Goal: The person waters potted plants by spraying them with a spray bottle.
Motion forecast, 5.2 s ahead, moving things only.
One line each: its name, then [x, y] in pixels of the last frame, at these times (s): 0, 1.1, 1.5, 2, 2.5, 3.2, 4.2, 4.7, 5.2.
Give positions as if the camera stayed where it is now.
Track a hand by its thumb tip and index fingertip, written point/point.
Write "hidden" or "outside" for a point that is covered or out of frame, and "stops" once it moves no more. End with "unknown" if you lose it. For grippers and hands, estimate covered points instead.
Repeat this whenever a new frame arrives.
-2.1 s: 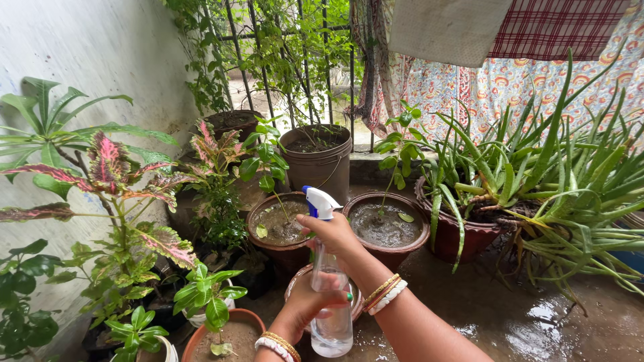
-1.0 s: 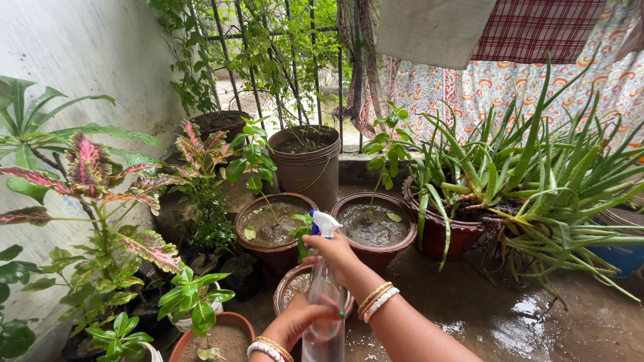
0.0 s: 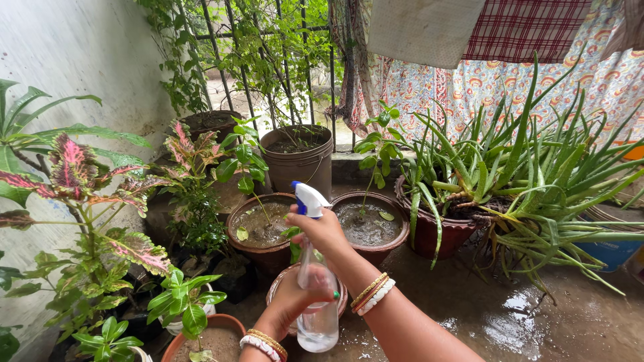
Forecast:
clear spray bottle with white and blue nozzle: [316, 275] [287, 274] [277, 279] [265, 280] [283, 280] [306, 284] [320, 278] [321, 283] [305, 271]
left hand: [331, 294]/[328, 279] [302, 283]/[303, 273] [290, 290]/[294, 278] [279, 289]/[282, 276] [293, 291]/[295, 276] [319, 298]/[317, 290] [334, 291]/[334, 283] [335, 298]/[337, 289] [320, 281]/[320, 273]
right hand: [292, 216]/[293, 213] [246, 216]/[250, 214] [236, 223]/[247, 227] [218, 224]/[230, 228] [243, 222]/[247, 223] [274, 226]/[278, 227] [290, 221]/[295, 220] [288, 226]/[297, 230] [269, 216]/[273, 215]

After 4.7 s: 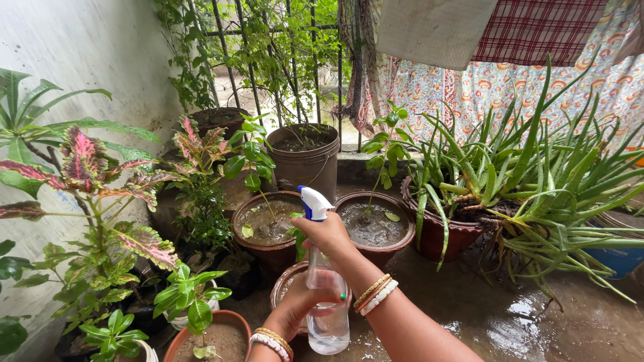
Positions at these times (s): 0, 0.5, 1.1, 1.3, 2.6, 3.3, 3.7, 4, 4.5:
clear spray bottle with white and blue nozzle: [325, 279] [309, 266] [293, 268] [288, 270] [306, 281] [324, 279] [329, 279] [328, 279] [322, 279]
left hand: [339, 293]/[341, 285] [324, 276]/[324, 268] [306, 277]/[309, 266] [301, 278]/[304, 268] [316, 289]/[317, 276] [335, 292]/[337, 284] [340, 291]/[341, 281] [341, 293]/[343, 283] [337, 294]/[334, 287]
right hand: [293, 220]/[302, 225] [274, 211]/[278, 209] [252, 212]/[262, 214] [245, 214]/[255, 207] [269, 223]/[276, 225] [291, 219]/[298, 224] [295, 219]/[301, 217] [297, 218]/[304, 224] [296, 220]/[299, 218]

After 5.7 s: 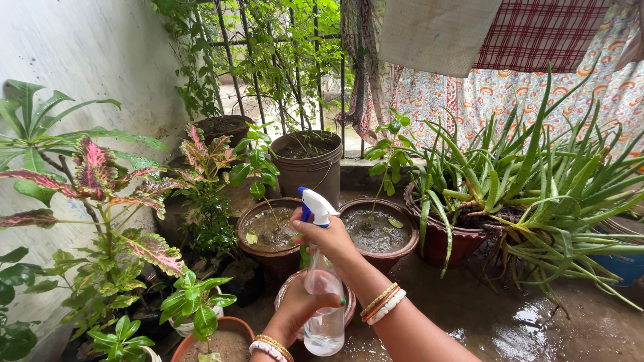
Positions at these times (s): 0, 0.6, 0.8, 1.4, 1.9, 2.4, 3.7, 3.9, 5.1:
clear spray bottle with white and blue nozzle: [322, 280] [322, 282] [313, 272] [298, 270] [278, 265] [275, 269] [289, 278] [290, 272] [331, 271]
left hand: [340, 301]/[333, 281] [341, 302]/[336, 285] [332, 288]/[324, 275] [318, 279]/[301, 263] [300, 272]/[283, 266] [288, 269]/[282, 267] [305, 268]/[304, 264] [303, 266]/[307, 261] [356, 277]/[346, 273]
right hand: [299, 225]/[298, 223] [297, 223]/[302, 227] [285, 219]/[287, 214] [261, 210]/[264, 212] [238, 212]/[249, 212] [231, 226]/[234, 225] [242, 236]/[255, 237] [248, 232]/[254, 227] [296, 219]/[305, 220]

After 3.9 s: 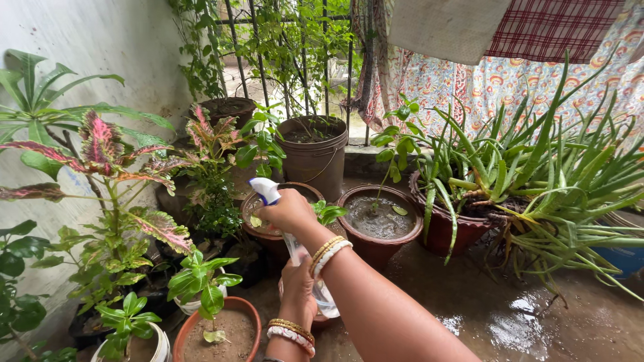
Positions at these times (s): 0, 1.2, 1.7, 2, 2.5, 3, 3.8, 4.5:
clear spray bottle with white and blue nozzle: [300, 256] [341, 256] [367, 254] [376, 252] [399, 251] [414, 256] [421, 252] [428, 274]
left hand: [312, 250]/[316, 246] [366, 264]/[355, 259] [392, 261]/[373, 255] [403, 262]/[385, 257] [423, 264]/[410, 255] [434, 273]/[418, 259] [442, 272]/[417, 252] [449, 290]/[426, 279]
right hand: [259, 214]/[264, 210] [307, 203]/[316, 205] [339, 200]/[342, 204] [350, 196]/[354, 201] [379, 195]/[384, 198] [400, 198]/[403, 207] [413, 195]/[417, 202] [414, 222]/[417, 232]

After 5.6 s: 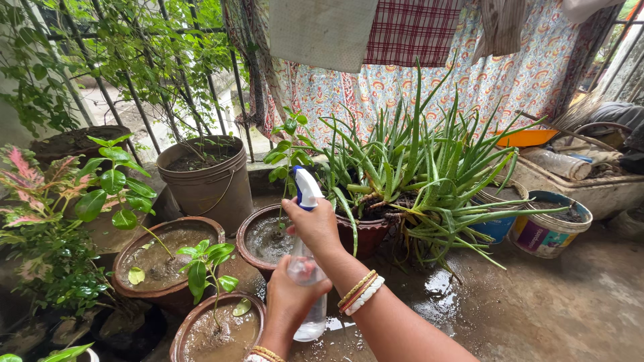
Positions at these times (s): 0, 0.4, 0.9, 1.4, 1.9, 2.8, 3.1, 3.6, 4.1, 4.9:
clear spray bottle with white and blue nozzle: [306, 261] [303, 261] [313, 289] [319, 306] [312, 297] [307, 274] [306, 276] [305, 278] [311, 284] [318, 308]
left hand: [329, 285]/[308, 271] [327, 285]/[302, 267] [333, 308]/[310, 293] [339, 326]/[320, 317] [332, 314]/[311, 300] [330, 293]/[306, 274] [329, 297]/[307, 277] [328, 298]/[306, 274] [334, 302]/[312, 289] [340, 314]/[321, 306]
right hand: [284, 202]/[291, 208] [280, 203]/[284, 207] [296, 230]/[301, 232] [300, 254]/[304, 259] [296, 236]/[299, 242] [285, 213]/[296, 212] [286, 212]/[294, 216] [289, 215]/[292, 219] [293, 224]/[299, 232] [290, 250]/[295, 256]

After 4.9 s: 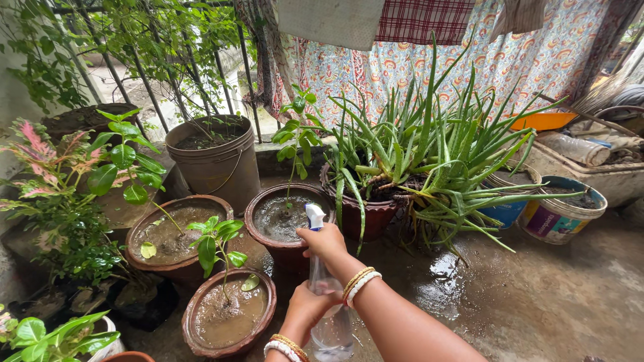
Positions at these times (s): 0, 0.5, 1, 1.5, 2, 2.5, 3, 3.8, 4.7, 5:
clear spray bottle with white and blue nozzle: [325, 288] [320, 279] [305, 264] [304, 265] [312, 264] [323, 274] [329, 291] [306, 263] [307, 260] [313, 260]
left hand: [347, 294]/[329, 286] [341, 293]/[319, 279] [332, 279]/[306, 266] [330, 282]/[308, 267] [335, 282]/[316, 265] [342, 291]/[326, 277] [349, 307]/[330, 299] [328, 283]/[306, 262] [333, 277]/[313, 260] [336, 279]/[317, 260]
right hand: [298, 230]/[304, 237] [297, 220]/[303, 228] [275, 206]/[282, 206] [277, 212]/[287, 218] [291, 210]/[298, 210] [307, 216]/[314, 221] [308, 237]/[312, 241] [284, 206]/[288, 210] [281, 202]/[289, 204] [293, 200]/[300, 208]

